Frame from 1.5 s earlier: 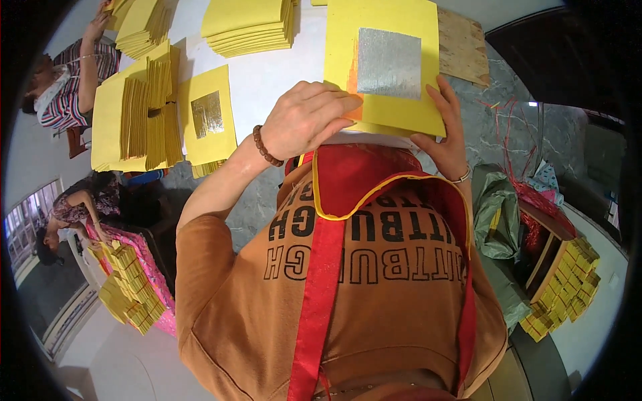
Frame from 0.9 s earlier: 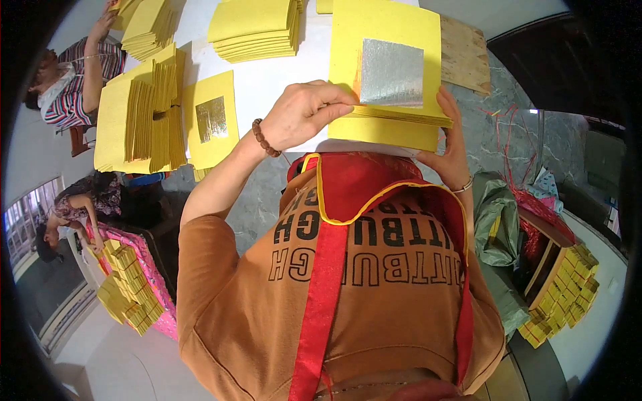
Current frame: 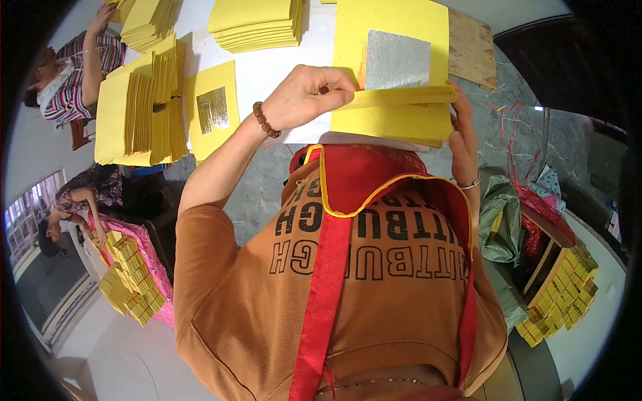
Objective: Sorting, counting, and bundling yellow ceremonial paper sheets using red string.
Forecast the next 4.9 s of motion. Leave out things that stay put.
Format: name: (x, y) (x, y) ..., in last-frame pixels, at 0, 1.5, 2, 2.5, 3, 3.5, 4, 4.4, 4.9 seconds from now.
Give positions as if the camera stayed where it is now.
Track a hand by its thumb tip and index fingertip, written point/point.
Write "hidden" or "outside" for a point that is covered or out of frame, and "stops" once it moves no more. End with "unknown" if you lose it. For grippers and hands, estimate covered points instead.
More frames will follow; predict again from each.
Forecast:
batch of yellow foil paper sheets: (393, 65) (394, 86) (399, 75) (400, 94) (429, 83) (429, 47) (431, 45) (440, 18) (404, 96)
left hand: (348, 94)/(349, 100) (351, 117)/(356, 101) (349, 81)/(335, 37) (359, 123)/(332, 50) (410, 126)/(426, 99) (361, 25)/outside (364, 31)/outside (398, 67)/(434, 48) (357, 116)/(375, 100)
right hand: (444, 127)/(445, 88) (437, 137)/(437, 126) (435, 111)/(441, 89) (432, 136)/(445, 96) (526, 137)/(492, 91) (469, 122)/(477, 98) (458, 105)/(460, 91) (457, 78)/(448, 61) (437, 121)/(449, 99)

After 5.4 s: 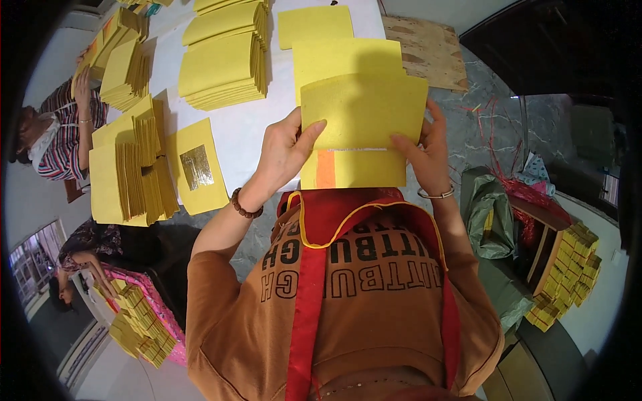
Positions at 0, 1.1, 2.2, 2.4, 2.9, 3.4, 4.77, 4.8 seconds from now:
batch of yellow foil paper sheets: (363, 112) (355, 108) (356, 111) (358, 109) (358, 106) outside (311, 24) (311, 24)
left hand: (320, 123)/(316, 124) (321, 120)/(318, 94) (327, 134)/(351, 118) (329, 134)/(356, 121) (343, 143)/(356, 116) (295, 4)/outside (302, 28)/(313, 10) (302, 25)/(310, 8)
right hand: (397, 133)/(404, 105) (401, 121)/(401, 105) (386, 134)/(395, 106) (394, 137)/(394, 113) (394, 134)/(405, 103) (386, 152)/(426, 107) (409, 141)/(416, 108) (413, 138)/(419, 107)

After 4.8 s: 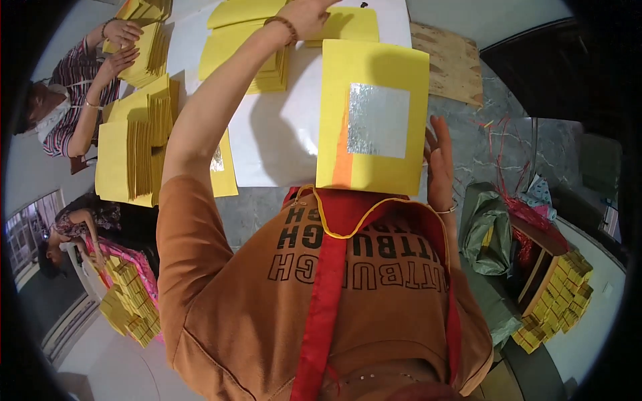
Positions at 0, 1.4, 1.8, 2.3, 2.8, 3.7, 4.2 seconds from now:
batch of yellow foil paper sheets: (373, 116) (375, 113) (374, 113) (377, 107) (373, 147) (370, 125) (371, 125)
left hand: (331, 23)/(341, 7) (336, 159)/(340, 158) (332, 155)/(336, 160) (333, 175)/(342, 152) (323, 178)/(341, 165) (331, 128)/(324, 111) (381, 159)/(400, 121)
right hand: (428, 150)/(437, 120) (425, 143)/(412, 143) (444, 147)/(413, 143) (409, 154)/(411, 135) (401, 180)/(402, 174) (411, 142)/(410, 128) (411, 140)/(410, 126)

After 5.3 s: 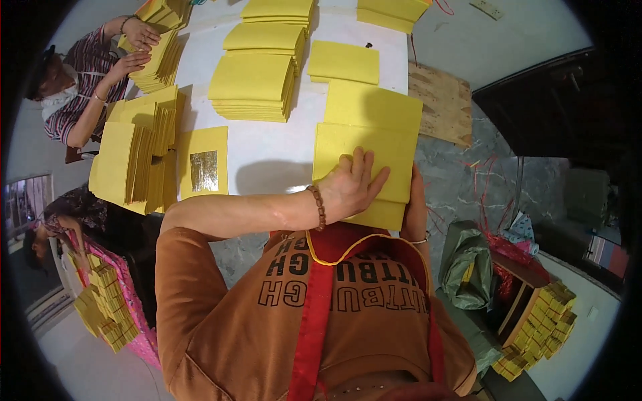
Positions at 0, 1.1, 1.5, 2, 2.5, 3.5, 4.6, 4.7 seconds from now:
batch of yellow foil paper sheets: (365, 162) (352, 65) (353, 65) hidden hidden hidden hidden hidden
left hand: (366, 191)/(385, 166) (353, 91)/(360, 67) (355, 47)/(356, 37) (327, 218)/(345, 189) (330, 192)/(331, 189) (331, 189)/(330, 193) (331, 217)/(346, 209) (330, 218)/(346, 208)
right hand: (417, 175)/(406, 158) (414, 180)/(410, 164) (413, 185)/(418, 161) (406, 179)/(406, 166) (411, 172)/(407, 162) (433, 175)/(411, 161) (402, 190)/(404, 177) (401, 190)/(404, 177)

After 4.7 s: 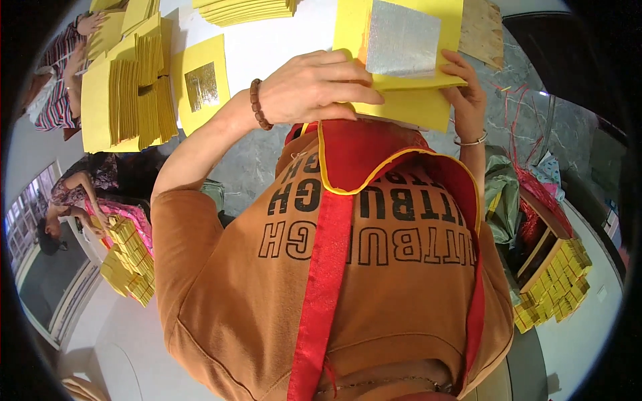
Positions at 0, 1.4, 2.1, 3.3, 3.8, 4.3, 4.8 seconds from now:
left hand: (353, 110)/(373, 97) (353, 109)/(376, 91) (350, 108)/(374, 90) (351, 97)/(363, 83) (350, 98)/(364, 79) (354, 96)/(385, 88) (350, 65)/(366, 29)
right hand: (439, 85)/(442, 69) (458, 76)/(444, 67) (457, 75)/(444, 66) (430, 126)/(443, 100) (431, 128)/(439, 104) (424, 130)/(481, 90) (435, 91)/(438, 78)

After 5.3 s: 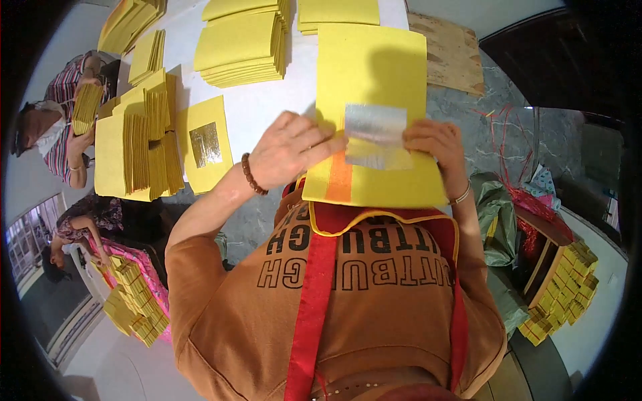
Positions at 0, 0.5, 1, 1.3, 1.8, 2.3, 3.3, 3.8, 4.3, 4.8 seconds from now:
batch of yellow foil paper sheets: (371, 134) (377, 106) (372, 103) (373, 103) (370, 106) (372, 104) (341, 14) (344, 15) (351, 15) (352, 12)
left hand: (316, 148)/(341, 133) (329, 116)/(328, 103) (329, 110)/(308, 69) (364, 123)/(373, 81) (376, 148)/(389, 107) (374, 146)/(394, 110) (341, 31)/(352, 15) (327, 16)/(302, 1) (331, 16)/(303, 11) (332, 11)/(306, 6)
right hand: (414, 155)/(411, 143) (415, 135)/(421, 109) (411, 128)/(415, 108) (411, 128)/(415, 107) (398, 129)/(432, 95) (403, 125)/(418, 98) (430, 59)/(425, 54) (363, 25)/(372, 10) (367, 28)/(375, 13) (370, 27)/(387, 6)

